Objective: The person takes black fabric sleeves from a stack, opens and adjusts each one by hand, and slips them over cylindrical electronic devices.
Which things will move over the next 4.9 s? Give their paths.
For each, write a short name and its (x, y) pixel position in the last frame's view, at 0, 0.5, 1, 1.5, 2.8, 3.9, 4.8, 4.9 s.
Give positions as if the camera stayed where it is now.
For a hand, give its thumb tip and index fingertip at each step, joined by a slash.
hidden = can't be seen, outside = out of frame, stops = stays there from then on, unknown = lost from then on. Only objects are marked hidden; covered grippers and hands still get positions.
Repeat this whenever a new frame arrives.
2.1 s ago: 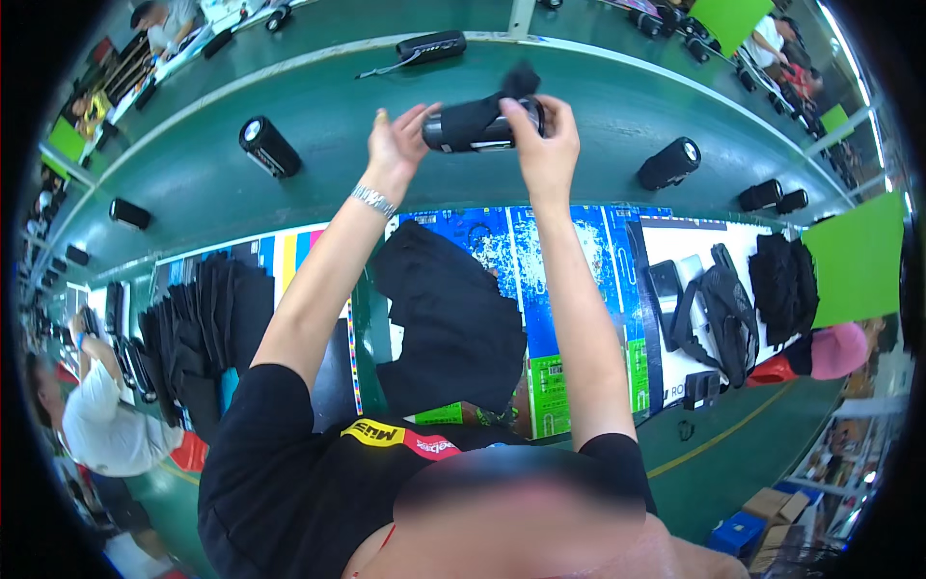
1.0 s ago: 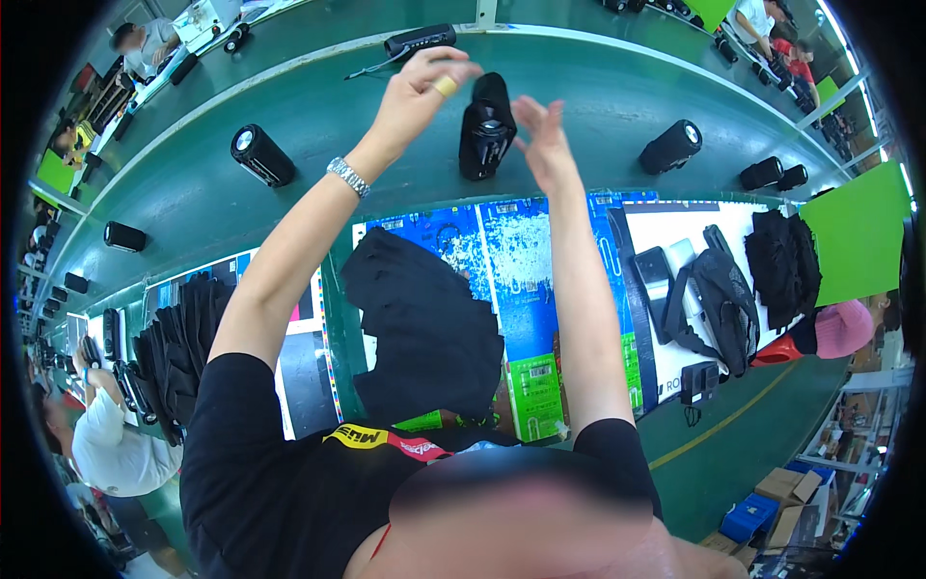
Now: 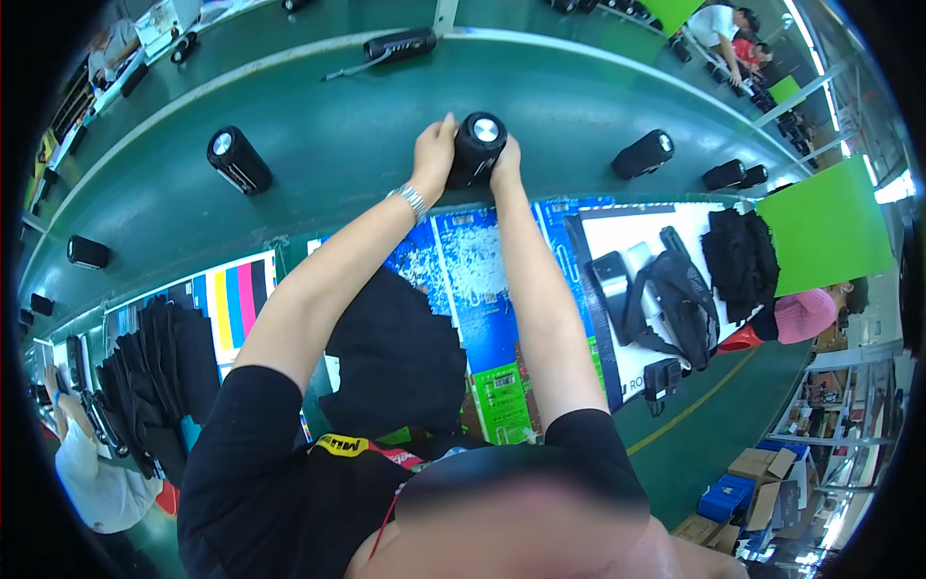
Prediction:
black cylindrical speaker: (476, 148) (531, 152) stops
black fabric sleeve: (475, 156) (536, 155) stops
black cylindrical speaker: (239, 161) (239, 161) (239, 161) (239, 161) (239, 161) (239, 161) (362, 161) (345, 167)
black fabric sleeve: hidden (190, 343) (199, 319) (218, 329) (300, 150) (339, 158) (372, 173) (368, 178)
black fabric sleeve: hidden hidden (203, 303) (310, 358) hidden (401, 186) (431, 198) (419, 200)
left hand: (449, 115)/(458, 130) (149, 321)/(139, 311) (199, 324)/(191, 314) (201, 313)/(211, 288) (287, 134)/(285, 124) (330, 104)/(344, 123) (320, 112)/(345, 105) (305, 106)/(357, 101)
right hand: (500, 118)/(484, 116) (584, 136)/(570, 147) (353, 203)/(351, 198) (284, 262)/(284, 287) (337, 108)/(343, 103) (355, 132)/(358, 136) (409, 155)/(411, 154) (395, 150)/(402, 153)

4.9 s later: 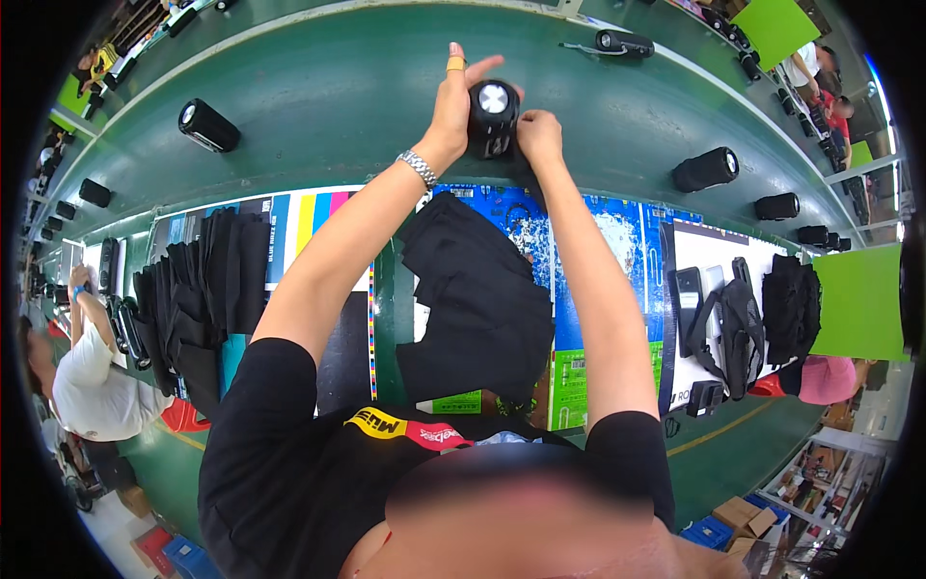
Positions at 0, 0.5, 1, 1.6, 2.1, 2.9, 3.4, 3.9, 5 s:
black cylindrical speaker: (492, 120) (491, 96) (485, 110) (516, 114) (559, 122) (562, 116) (574, 124) (596, 141) (596, 141)
black fabric sleeve: (492, 136) (476, 84) (485, 110) (513, 99) (573, 116) (560, 124) (571, 131) (592, 145) (592, 145)
black fabric sleeve: (525, 171) (505, 154) (508, 166) (540, 155) (590, 163) (613, 183) (591, 190) (357, 265) (271, 217)
left hand: (444, 47)/(491, 58) (365, 52)/(399, 61) (497, 73)/(489, 68) (519, 73)/(523, 65) (500, 30)/(521, 42) (537, 80)/(545, 99) (555, 197)/(545, 164) (326, 231)/(358, 235) (252, 176)/(273, 176)
right hand: (512, 115)/(516, 120) (474, 104)/(516, 59) (482, 108)/(517, 76) (501, 93)/(527, 86) (628, 76)/(590, 79) (579, 110)/(576, 118) (634, 91)/(594, 95) (352, 193)/(336, 217) (273, 223)/(269, 216)

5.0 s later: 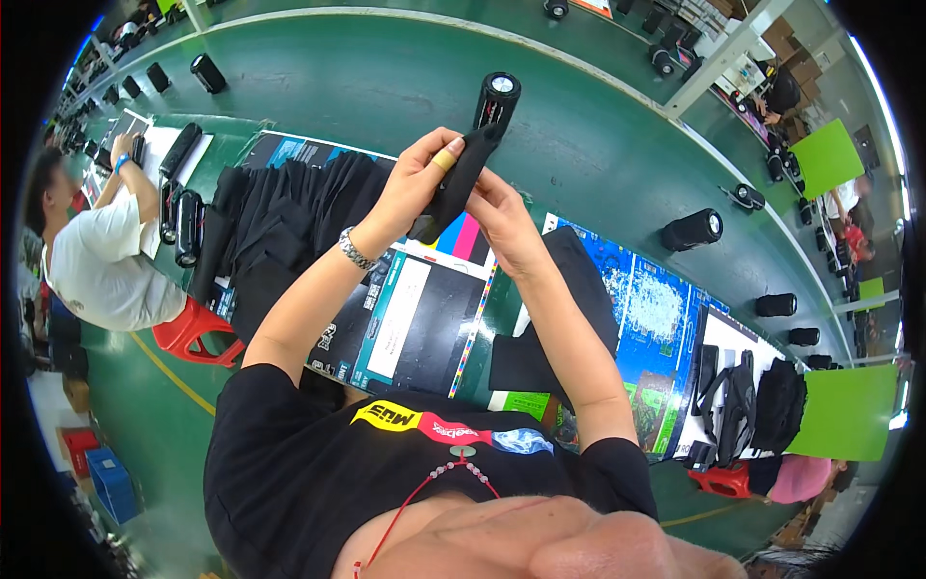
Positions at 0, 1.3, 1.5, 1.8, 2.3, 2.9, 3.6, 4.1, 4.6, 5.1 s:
black cylindrical speaker: (495, 107) (495, 107) (540, 126) (562, 136) (555, 134) (580, 140) (593, 141) (595, 157) (602, 165) (604, 166)
black fabric sleeve: (456, 182) (537, 108) (535, 110) (554, 144) (546, 146) (566, 151) (575, 119) (582, 150) (603, 153) (599, 172)
left hand: (459, 141)/(469, 151) (509, 95)/(508, 109) (521, 80)/(514, 103) (545, 107)/(545, 118) (535, 127)/(527, 124) (582, 113)/(578, 108) (533, 80)/(536, 81) (584, 121)/(574, 117) (603, 139)/(597, 131) (590, 115)/(610, 139)
right hand: (458, 188)/(451, 181) (554, 106)/(553, 113) (549, 109)/(549, 118) (563, 127)/(559, 134) (568, 151)/(564, 153) (568, 149)/(573, 160) (532, 140)/(575, 125) (563, 146)/(588, 138) (597, 146)/(593, 140) (637, 133)/(603, 129)

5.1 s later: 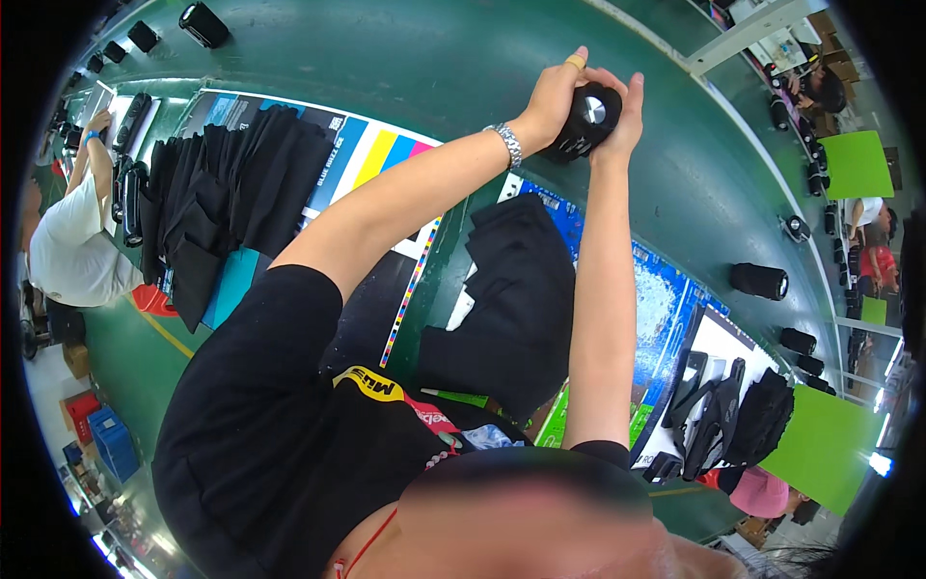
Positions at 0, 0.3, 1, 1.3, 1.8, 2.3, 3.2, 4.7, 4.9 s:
black cylindrical speaker: (584, 122) (586, 126) (675, 325) stops
black fabric sleeve: (582, 127) (582, 134) (669, 323) stops
black fabric sleeve: hidden hidden (489, 348) (487, 317) (471, 333) (487, 332) (477, 308) (490, 322) (491, 311)
left hand: (580, 51)/(607, 84) (568, 77)/(587, 103) (463, 328)/(467, 306) (462, 292)/(465, 284) (462, 295)/(469, 290) (471, 315)/(476, 301) (441, 289)/(464, 268) (466, 320)/(478, 309) (472, 304)/(483, 299)
right hand: (644, 81)/(601, 71) (614, 99)/(599, 92) (553, 308)/(589, 278) (516, 287)/(558, 250) (508, 314)/(511, 307) (486, 319)/(523, 326) (492, 311)/(506, 311) (545, 292)/(569, 282) (545, 294)/(548, 276)

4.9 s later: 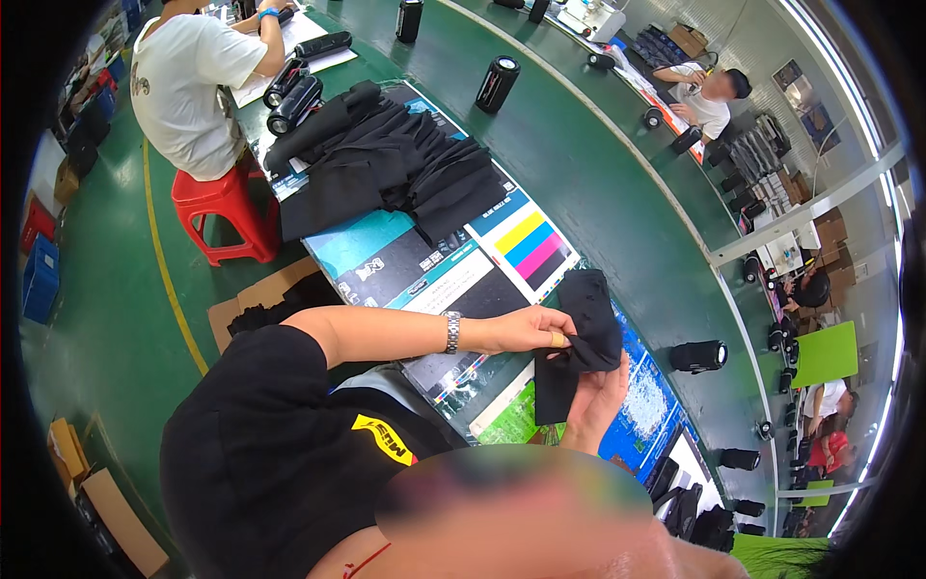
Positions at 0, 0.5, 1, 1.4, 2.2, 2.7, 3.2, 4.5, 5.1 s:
black cylindrical speaker: (498, 84) (498, 84) (498, 84) (498, 84) (498, 84) (498, 84) (498, 84) (575, 155) (591, 168)
black fabric sleeve: (586, 347) (570, 366) (536, 395) (522, 471) (475, 443) (538, 208) (559, 115) (565, 173) (579, 184)
left hand: (567, 343)/(574, 344) (560, 327)/(568, 331) (526, 376)/(514, 389) (510, 437)/(507, 411) (438, 417)/(458, 399) (519, 167)/(525, 171) (541, 101)/(542, 101) (549, 153)/(548, 150) (601, 131)/(601, 145)
right hand: (613, 354)/(616, 345) (585, 385)/(569, 363) (570, 390)/(553, 387) (540, 508)/(540, 493) (492, 434)/(497, 437) (583, 214)/(550, 202) (585, 123)/(586, 120) (578, 179)/(575, 181) (591, 180)/(584, 189)

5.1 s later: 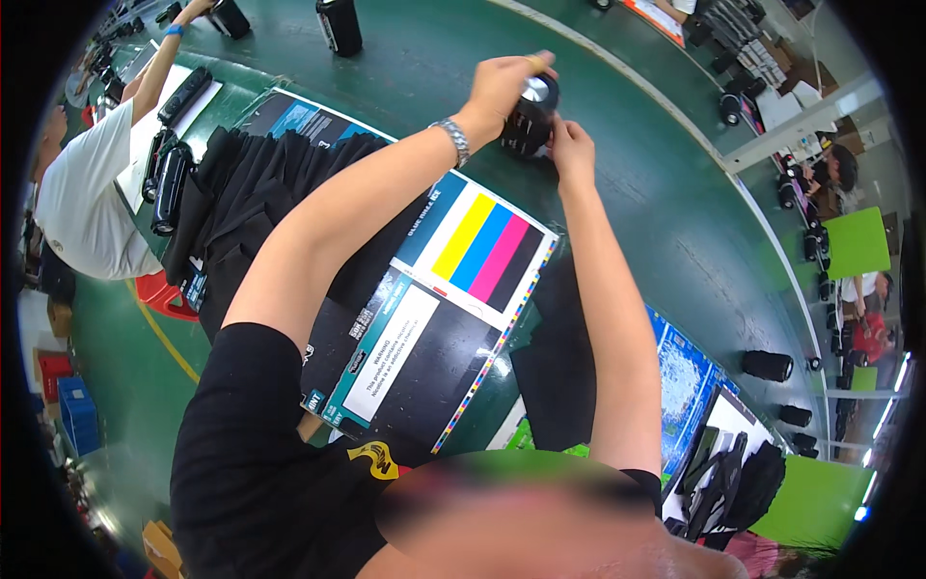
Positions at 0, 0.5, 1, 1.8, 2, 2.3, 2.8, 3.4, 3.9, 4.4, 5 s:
black cylindrical speaker: (530, 116) (606, 160) (603, 160) (628, 177) (613, 178) (614, 179) (669, 229) stops
black fabric sleeve: (527, 130) (602, 128) (589, 147) (630, 162) (604, 185) (604, 186) (660, 231) stops
black fabric sleeve: hidden (561, 391) (561, 391) (561, 391) (561, 391) (561, 391) (568, 406) (583, 386) (575, 374) (593, 386) (574, 406)
left hand: (532, 51)/(541, 68) (574, 69)/(578, 74) (614, 112)/(602, 104) (617, 113)/(632, 138) (597, 132)/(608, 153) (592, 126)/(598, 147) (559, 351)/(557, 329) (555, 348)/(567, 317) (529, 337)/(546, 317) (554, 363)/(573, 335) (551, 363)/(562, 352)
right hand: (544, 115)/(539, 127) (570, 151)/(622, 135) (579, 147)/(618, 150) (663, 130)/(629, 125) (635, 147)/(621, 144) (650, 160)/(630, 163) (634, 340)/(629, 340) (570, 381)/(590, 374) (566, 378)/(592, 379) (613, 367)/(641, 365) (577, 401)/(575, 401)

